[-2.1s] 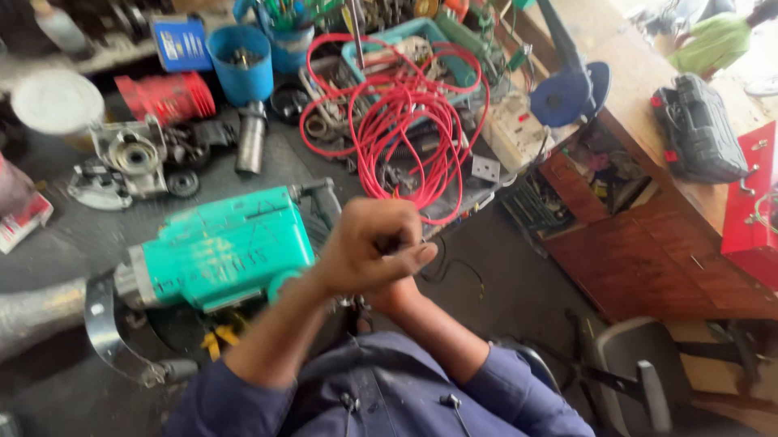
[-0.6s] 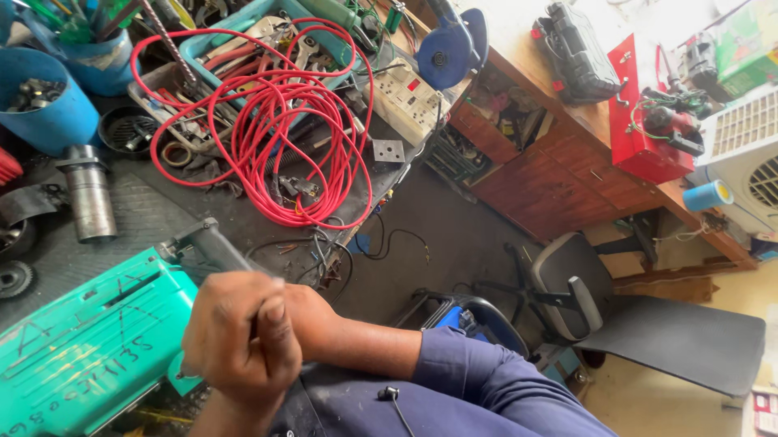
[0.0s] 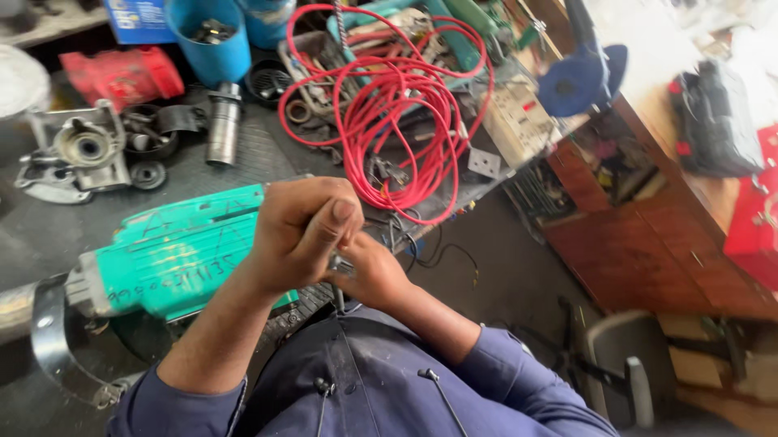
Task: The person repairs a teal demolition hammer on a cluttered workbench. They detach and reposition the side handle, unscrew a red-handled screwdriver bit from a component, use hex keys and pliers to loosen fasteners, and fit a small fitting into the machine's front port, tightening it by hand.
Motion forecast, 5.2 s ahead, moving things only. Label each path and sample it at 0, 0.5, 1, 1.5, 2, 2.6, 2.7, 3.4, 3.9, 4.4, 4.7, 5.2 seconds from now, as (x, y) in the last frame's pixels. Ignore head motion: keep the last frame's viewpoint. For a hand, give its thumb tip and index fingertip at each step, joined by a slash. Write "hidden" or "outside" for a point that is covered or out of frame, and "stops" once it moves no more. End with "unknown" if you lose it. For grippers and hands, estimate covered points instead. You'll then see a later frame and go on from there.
long screwdriver with red wrapped handle: (337, 262) (302, 168) (301, 171) (301, 165) (333, 132) (342, 114) (324, 106) (320, 83) (333, 103) (329, 94) (330, 108) (327, 102)
left hand: (355, 214)/(346, 241) (300, 91)/(301, 127) (310, 95)/(308, 129) (316, 91)/(313, 118) (334, 63)/(346, 70) (364, 86)/(351, 61) (328, 87)/(337, 49) (342, 74)/(314, 18) (342, 63)/(325, 15) (355, 60)/(363, 9) (350, 75)/(334, 30) (352, 88)/(332, 33)
right hand: (329, 275)/(330, 250) (315, 193)/(312, 174) (307, 188)/(306, 178) (306, 188)/(306, 175) (329, 163)/(313, 139) (321, 128)/(319, 86) (335, 125)/(315, 76) (292, 120)/(294, 69) (300, 124)/(297, 75) (315, 122)/(298, 74) (310, 138)/(290, 83) (305, 129)/(292, 89)

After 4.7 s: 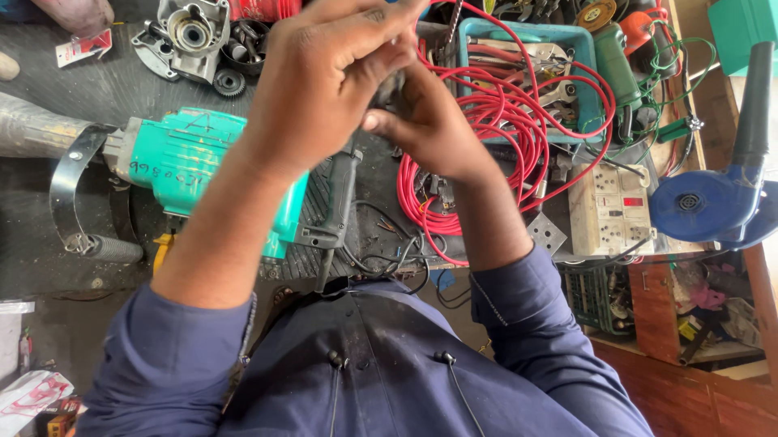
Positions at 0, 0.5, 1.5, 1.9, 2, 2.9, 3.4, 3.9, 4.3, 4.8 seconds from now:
long screwdriver with red wrapped handle: (387, 91) (385, 83) (389, 100) (390, 72) hidden hidden hidden (367, 93) (346, 98) (319, 104)
left hand: (412, 60)/(417, 1) (405, 74)/(410, 1) (417, 66)/(435, 34) (397, 50)/(413, 20) (388, 51)/(395, 32) (403, 18)/(410, 52) (400, 65)/(399, 88) (392, 27)/(397, 44) (417, 43)/(406, 74) (353, 103)/(362, 109)
right hand: (359, 115)/(368, 52) (359, 105)/(366, 59) (364, 118)/(363, 76) (362, 88)/(362, 52) (369, 70)/(372, 43) (365, 144)/(362, 125) (361, 140)/(356, 125) (352, 135)/(354, 111) (364, 148)/(361, 131) (345, 171)/(378, 144)

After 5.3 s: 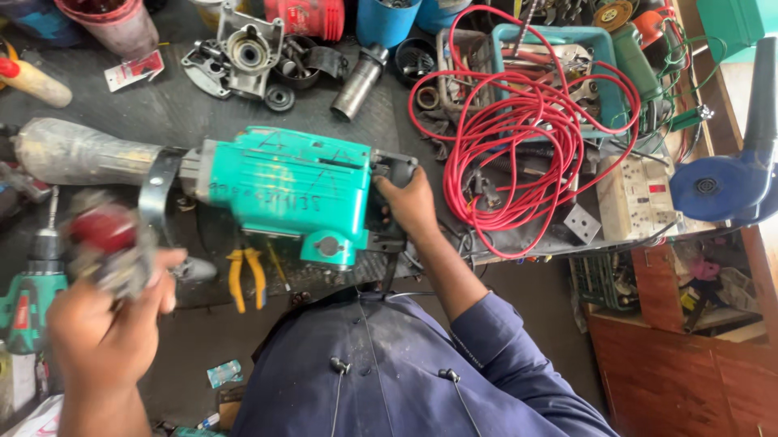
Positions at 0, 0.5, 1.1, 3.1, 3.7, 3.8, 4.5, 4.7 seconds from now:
long screwdriver with red wrapped handle: (122, 261) (151, 311) (116, 265) stops
small dark hex key: hidden hidden hidden hidden (351, 224) (349, 228) (345, 235) (344, 238)
left hand: (160, 265)/(169, 265) (132, 331)/(144, 319) (119, 281)/(100, 260) (278, 273)/(278, 257) (346, 240)/(346, 226) (345, 240)/(345, 225) (344, 244)/(340, 232) (337, 229)/(340, 219)
right hand: (375, 178)/(395, 174) (390, 179)/(405, 178) (387, 179)/(404, 183) (375, 32)/(388, 37) (329, 207)/(321, 187) (331, 208)/(322, 189) (333, 239)/(308, 223) (342, 226)/(319, 207)

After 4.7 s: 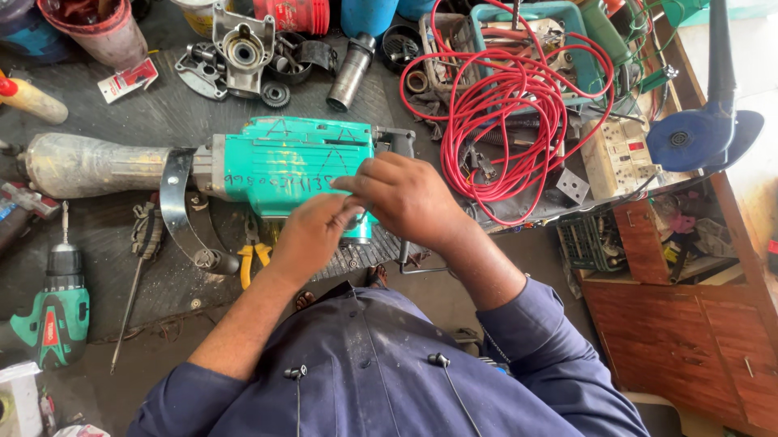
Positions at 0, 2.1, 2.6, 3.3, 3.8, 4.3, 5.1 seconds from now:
hex key set in blue holder: hidden hidden hidden (244, 100) (354, 275) (397, 269) (401, 272)
left hand: (350, 210)/(352, 201) (350, 245)/(331, 220) (337, 266)/(325, 230) (180, 255)/(173, 227) (342, 253)/(339, 226) (381, 273)/(382, 249) (388, 275)/(378, 245)
right hand: (361, 201)/(339, 184) outside unknown

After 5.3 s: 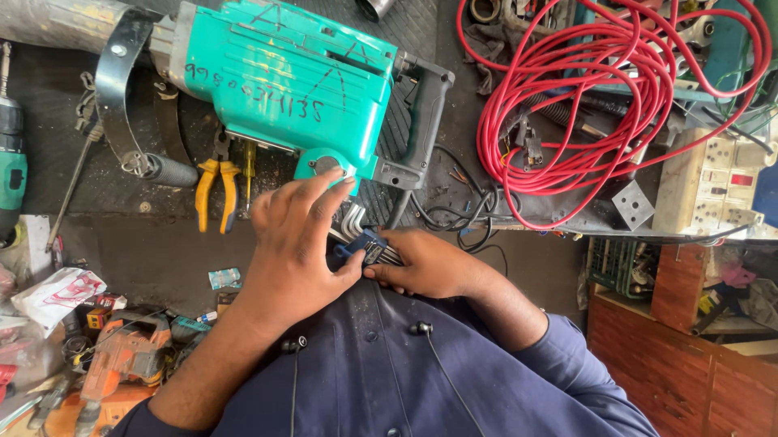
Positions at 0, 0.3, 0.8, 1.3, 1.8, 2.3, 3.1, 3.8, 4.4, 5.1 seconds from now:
hex key set in blue holder: (377, 249) (377, 254) (376, 259) (375, 254) (385, 247) (383, 248) (412, 233) (421, 225) (434, 207) (454, 110)
long silver hex key: hidden hidden hidden hidden (359, 232) (350, 237) (302, 162) (313, 164) (292, 168) (273, 171)
left hand: (358, 252)/(348, 183) (352, 250)/(343, 197) (352, 254)/(338, 249) (343, 236)/(334, 229) (331, 208)/(323, 206) (323, 212)/(312, 211) (297, 165)/(288, 134) (305, 168)/(300, 141) (295, 170)/(324, 146) (256, 183)/(238, 202)
right hand: (369, 276)/(371, 263) (369, 278)/(369, 246) (369, 282)/(375, 252) (364, 276)/(370, 252) (370, 272)/(379, 267) (376, 267)/(383, 272) (406, 244)/(415, 256) (414, 233)/(418, 248) (429, 210)/(422, 220) (418, 186)/(430, 140)

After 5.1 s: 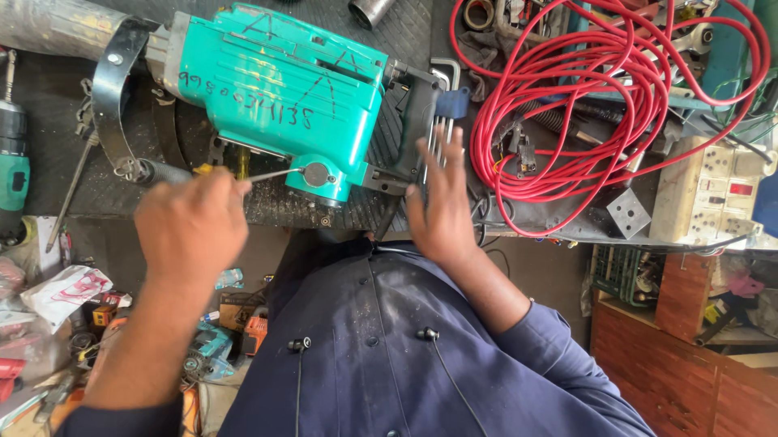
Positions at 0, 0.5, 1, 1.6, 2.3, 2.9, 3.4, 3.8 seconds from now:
long silver hex key: (265, 176) hidden hidden (353, 175) (338, 199) (355, 208) (356, 212) (347, 220)
left hand: (248, 187)/(230, 207) (367, 232)/(359, 202) (351, 243)/(342, 203) (304, 215)/(270, 198) (295, 181)/(290, 165) (307, 183)/(314, 169) (320, 188)/(338, 178) (318, 187)/(332, 183)
right hand: (409, 192)/(421, 147) (386, 199)/(391, 167) (384, 196)/(391, 170) (388, 192)/(390, 169) (398, 163)/(403, 165) (361, 222)/(372, 203) (365, 235)/(373, 228) (350, 240)/(357, 237)

